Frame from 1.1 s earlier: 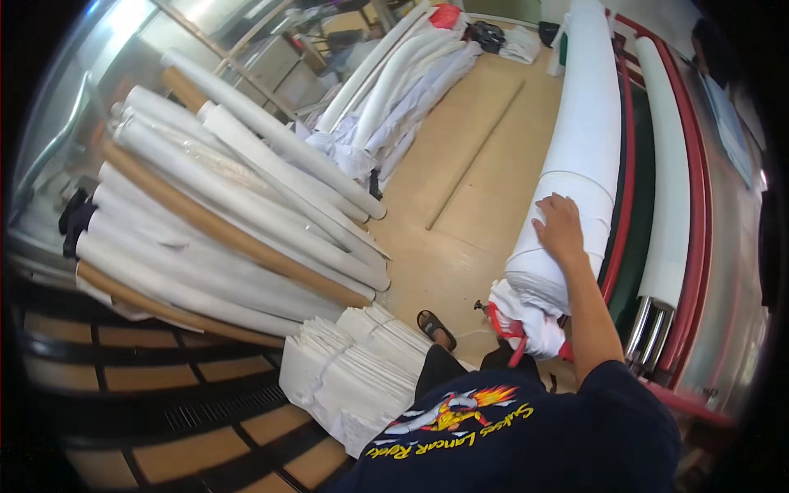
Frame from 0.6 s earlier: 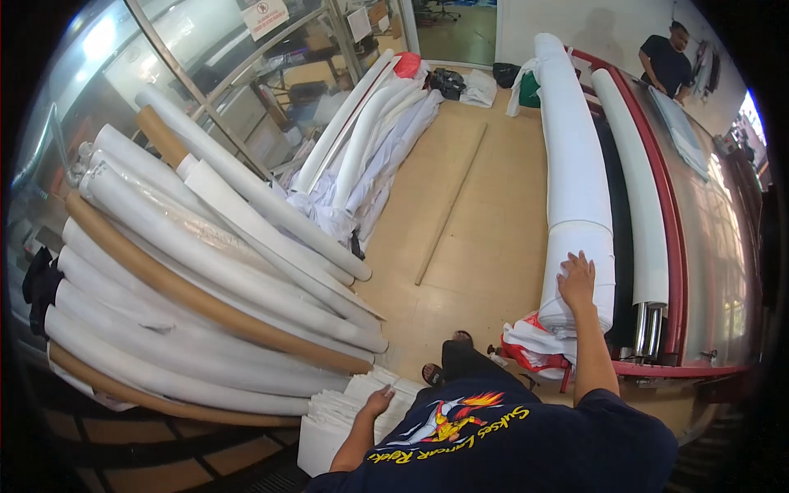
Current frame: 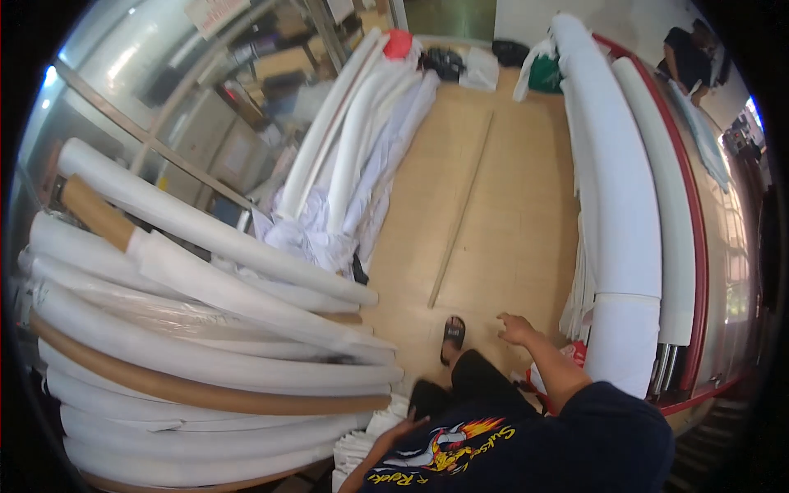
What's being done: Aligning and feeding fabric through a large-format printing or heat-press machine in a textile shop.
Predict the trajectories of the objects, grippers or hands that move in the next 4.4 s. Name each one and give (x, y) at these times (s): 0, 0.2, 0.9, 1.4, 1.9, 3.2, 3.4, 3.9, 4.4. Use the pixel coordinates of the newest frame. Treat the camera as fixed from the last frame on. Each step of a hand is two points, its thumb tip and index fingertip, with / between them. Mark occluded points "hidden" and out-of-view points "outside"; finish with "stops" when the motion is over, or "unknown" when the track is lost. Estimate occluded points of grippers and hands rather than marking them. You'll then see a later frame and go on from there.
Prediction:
thin cardboard tube: (465, 207) (465, 207) (465, 207) (449, 236) (407, 256) outside outside (156, 451) (109, 374)
left hand: (429, 420)/(413, 403) (434, 400)/(412, 378) (410, 362)/(405, 354) (418, 358)/(412, 350) (398, 292)/(380, 274) unknown
right hand: (499, 335)/(499, 317) (479, 317)/(480, 305) (428, 305)/(432, 296) (427, 315)/(430, 307) (336, 346)/(330, 320) (480, 325)/(477, 308) (474, 313)/(473, 297) (487, 327)/(488, 313) (518, 360)/(521, 346)

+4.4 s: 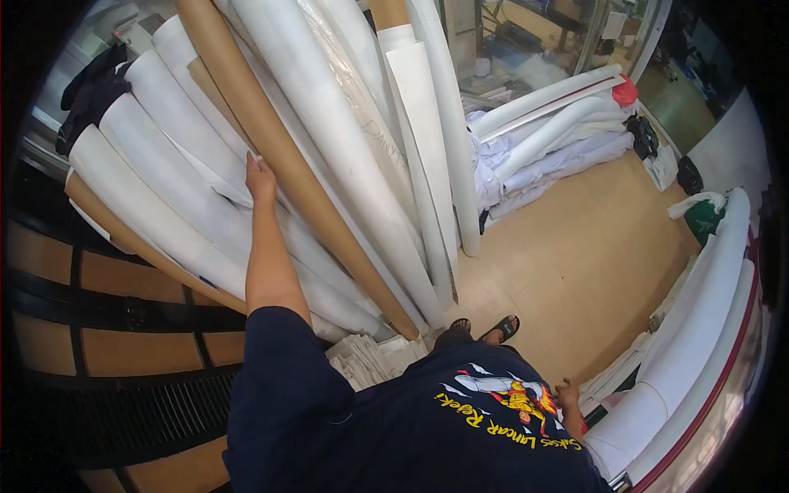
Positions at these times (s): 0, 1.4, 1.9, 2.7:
thin cardboard tube: (226, 108) (291, 165) (291, 165) hidden
thick brown paper roll: (300, 182) (267, 202) (271, 183) hidden
left hand: (268, 155)/(247, 151) (282, 206)/(249, 206) (294, 210)/(266, 225) (457, 294)/(459, 279)
right hand: (557, 386)/(564, 379) (567, 377)/(573, 369) (553, 408)/(559, 405) (513, 442)/(515, 443)

